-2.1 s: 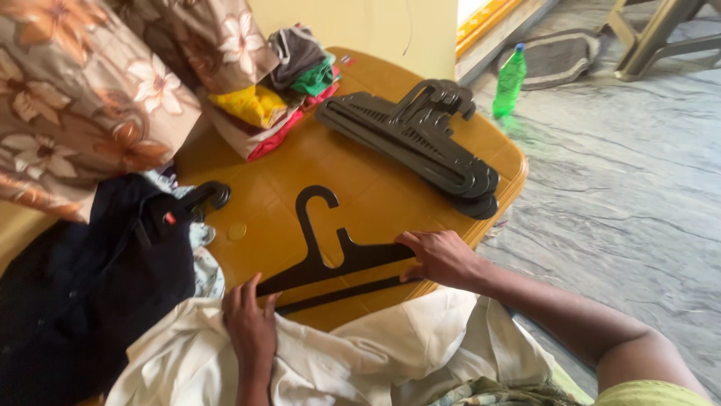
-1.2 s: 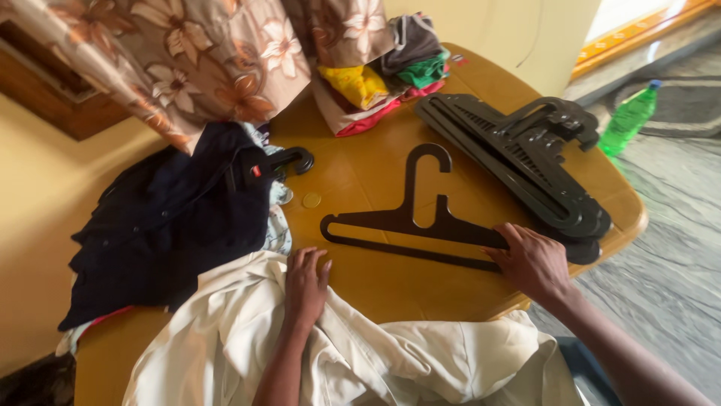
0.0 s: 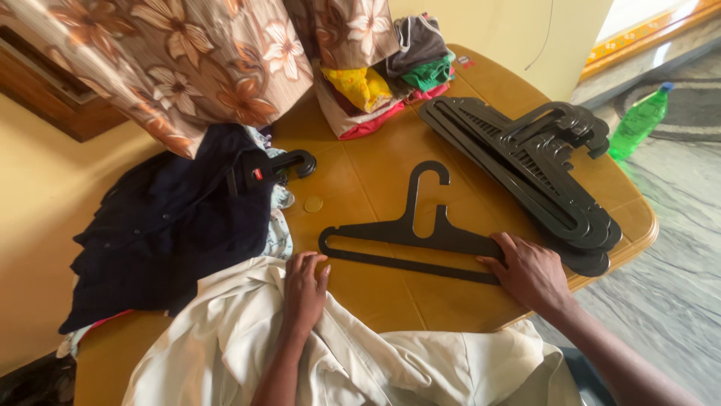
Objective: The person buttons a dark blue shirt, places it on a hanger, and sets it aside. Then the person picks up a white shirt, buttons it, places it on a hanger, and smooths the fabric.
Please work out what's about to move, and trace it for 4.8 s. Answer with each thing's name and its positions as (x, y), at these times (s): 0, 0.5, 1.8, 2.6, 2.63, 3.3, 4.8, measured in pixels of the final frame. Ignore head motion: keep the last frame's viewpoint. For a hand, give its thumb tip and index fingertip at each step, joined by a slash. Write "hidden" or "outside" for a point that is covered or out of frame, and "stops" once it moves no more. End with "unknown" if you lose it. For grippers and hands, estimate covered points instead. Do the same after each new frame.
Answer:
black plastic hanger: (419, 240) (407, 235) (475, 197) (453, 229) (452, 228) (402, 257) (398, 275)
white short-sleeved shirt: (332, 352) (316, 360) (350, 352) (377, 325) (376, 324) (389, 345) (380, 359)
left hand: (327, 267)/(322, 257) (317, 255)/(312, 249) (400, 239)/(401, 207) (318, 269)/(307, 261) (319, 267)/(309, 259) (320, 273)/(312, 258) (306, 292)/(303, 281)
right hand: (481, 259)/(496, 238) (470, 255)/(484, 234) (553, 245)/(560, 221) (531, 253)/(539, 226) (531, 252)/(540, 224) (478, 267)/(480, 239) (471, 270)/(474, 250)

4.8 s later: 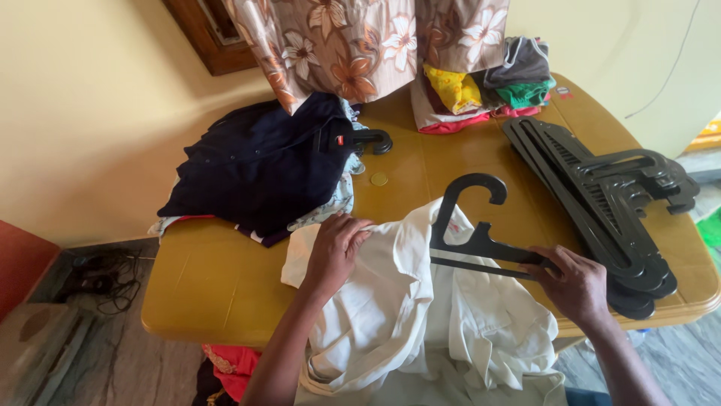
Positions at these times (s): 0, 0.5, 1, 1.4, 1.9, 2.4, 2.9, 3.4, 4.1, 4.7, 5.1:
black plastic hanger: (451, 250) (416, 212) (414, 218) (401, 261) (409, 283) (374, 256) (401, 252) (388, 239) (409, 233) (387, 209) (366, 225)
white short-sleeved shirt: (417, 310) (427, 315) (428, 318) (442, 326) (475, 333) (446, 323) (455, 315) (446, 315) (465, 303) (434, 284) (426, 284)
left hand: (369, 232)/(368, 223) (344, 220)/(337, 215) (336, 231)/(332, 220) (328, 250)/(331, 247) (328, 265)/(325, 255) (288, 251)/(282, 242) (310, 257)/(300, 244) (279, 245)/(274, 234) (309, 257)/(306, 246) (301, 229)/(296, 224) (283, 233)/(281, 227)
right hand: (525, 266)/(534, 248) (476, 286)/(481, 276) (453, 267)/(467, 254) (509, 243)/(498, 245) (561, 225)/(565, 219) (565, 251)/(573, 236) (586, 202)/(581, 182) (591, 194)/(591, 177) (557, 135)/(554, 105) (546, 226)/(528, 218) (595, 208)/(592, 183)

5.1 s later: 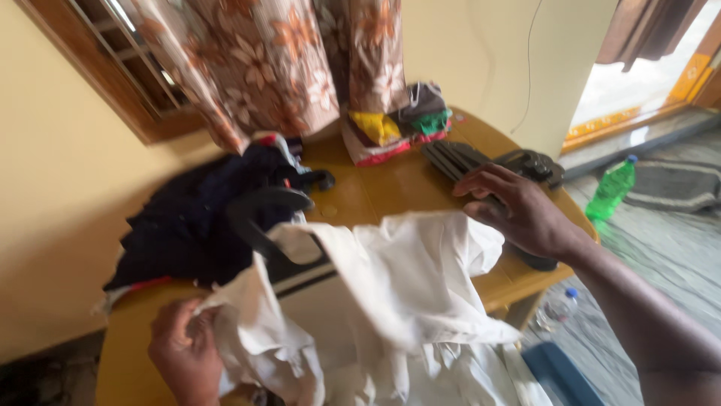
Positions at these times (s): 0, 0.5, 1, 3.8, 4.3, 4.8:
black plastic hanger: (300, 271) (350, 286) (362, 294) (334, 161) (335, 204) (335, 204)
white short-sleeved shirt: (366, 310) (373, 343) (372, 341) (361, 288) (373, 296) (373, 296)
left hand: (217, 300)/(214, 294) (260, 313)/(255, 303) (268, 319)/(261, 310) (257, 328)/(199, 312) (297, 245)/(277, 221) (295, 245)/(279, 225)
right hand: (465, 207)/(459, 190) (498, 275)/(497, 238) (392, 261)/(397, 257) (379, 134)/(382, 116) (366, 231)/(360, 206) (376, 216)/(367, 200)

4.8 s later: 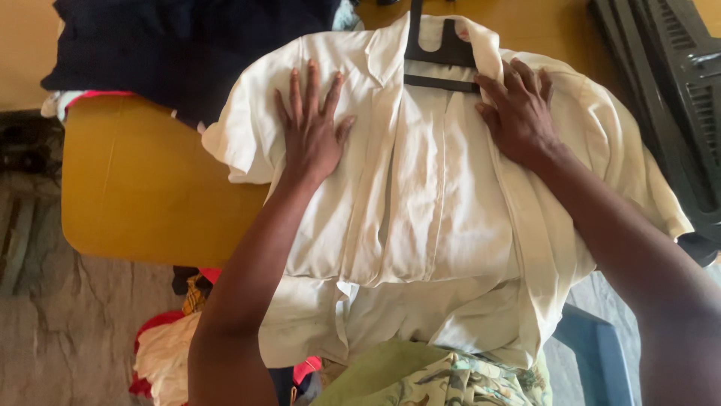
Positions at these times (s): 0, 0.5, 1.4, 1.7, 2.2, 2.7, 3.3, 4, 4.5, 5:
white short-sleeved shirt: (428, 197) (430, 205) (422, 203) (414, 205) (407, 198) (405, 209) (414, 214) stops
left hand: (351, 117)/(335, 77) (383, 137)/(372, 139) (370, 125)/(363, 130) (404, 100)/(399, 100) (420, 93)/(415, 91) (400, 110)/(377, 89) (419, 127)/(414, 126) (420, 116)/(406, 73) (428, 130)/(441, 107) (415, 112)/(428, 94)
right hand: (481, 111)/(479, 80) (490, 132)/(516, 142) (482, 103)/(487, 97) (475, 112)/(486, 98) (485, 109)/(485, 99) (490, 107)/(483, 100) (496, 108)/(482, 99) (439, 128)/(451, 84) (434, 147)/(442, 128) (457, 112)/(452, 108)

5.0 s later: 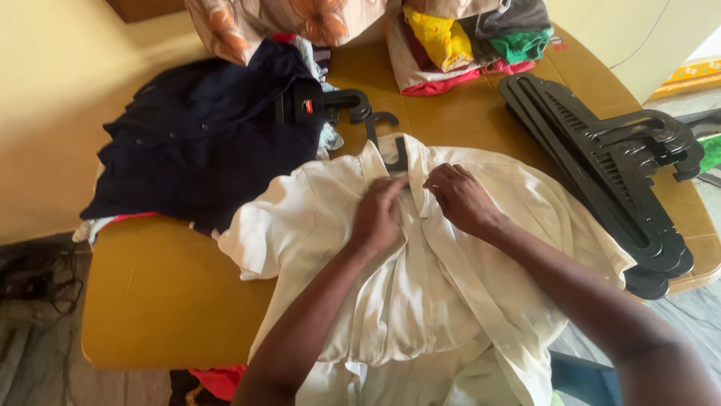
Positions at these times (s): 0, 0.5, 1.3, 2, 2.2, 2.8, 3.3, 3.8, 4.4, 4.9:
black plastic hanger: (398, 166) (398, 166) (398, 166) (403, 160) (406, 155) (411, 158) stops
white short-sleeved shirt: (419, 282) (424, 277) (425, 275) (420, 261) (417, 263) (423, 266) (421, 269) stops
left hand: (397, 193)/(405, 177) (411, 207)/(394, 204) (432, 221)/(430, 182) (428, 231)/(435, 198) (426, 229)/(434, 197) (429, 232)/(437, 200) stops
right hand: (434, 187)/(429, 185) (432, 156)/(414, 158) (426, 136)/(419, 129) (392, 98)/(392, 84) (400, 94)/(392, 86) (406, 109)/(406, 101) (417, 137)/(433, 125) (432, 131)/(429, 128) (430, 160)/(426, 136) (428, 169)/(430, 134)

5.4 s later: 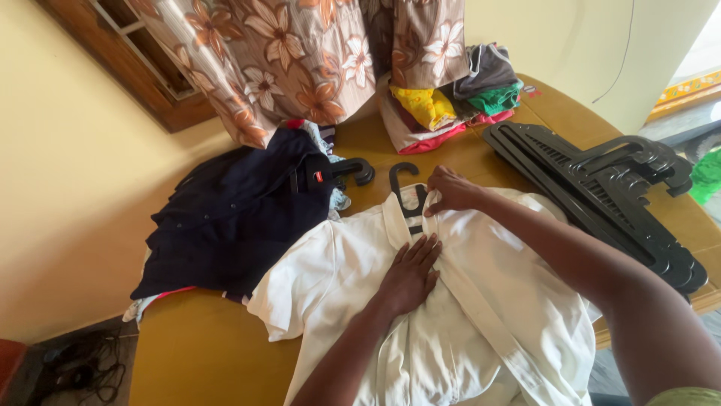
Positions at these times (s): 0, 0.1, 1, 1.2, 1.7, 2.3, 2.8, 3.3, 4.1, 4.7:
white short-sleeved shirt: (434, 310) (434, 311) (426, 297) (420, 298) (426, 299) (423, 302) (423, 303) (426, 316) (422, 315) (418, 327)
left hand: (436, 273)/(438, 244) (436, 274)/(439, 245) (400, 191)/(391, 191) (397, 184)/(382, 181) (393, 185)/(378, 179) (394, 184)/(372, 175) (395, 185)/(379, 179) (402, 179)/(388, 180) (425, 230)/(407, 191) (381, 317)/(363, 298)
right hand: (428, 215)/(428, 191) (428, 217)/(428, 194) (427, 194)/(425, 189) (425, 195)/(426, 190) (434, 188)/(426, 177) (426, 196)/(421, 178) (425, 233)/(424, 238) (432, 209)/(422, 211) (426, 203)/(422, 201) (447, 243)/(444, 229)

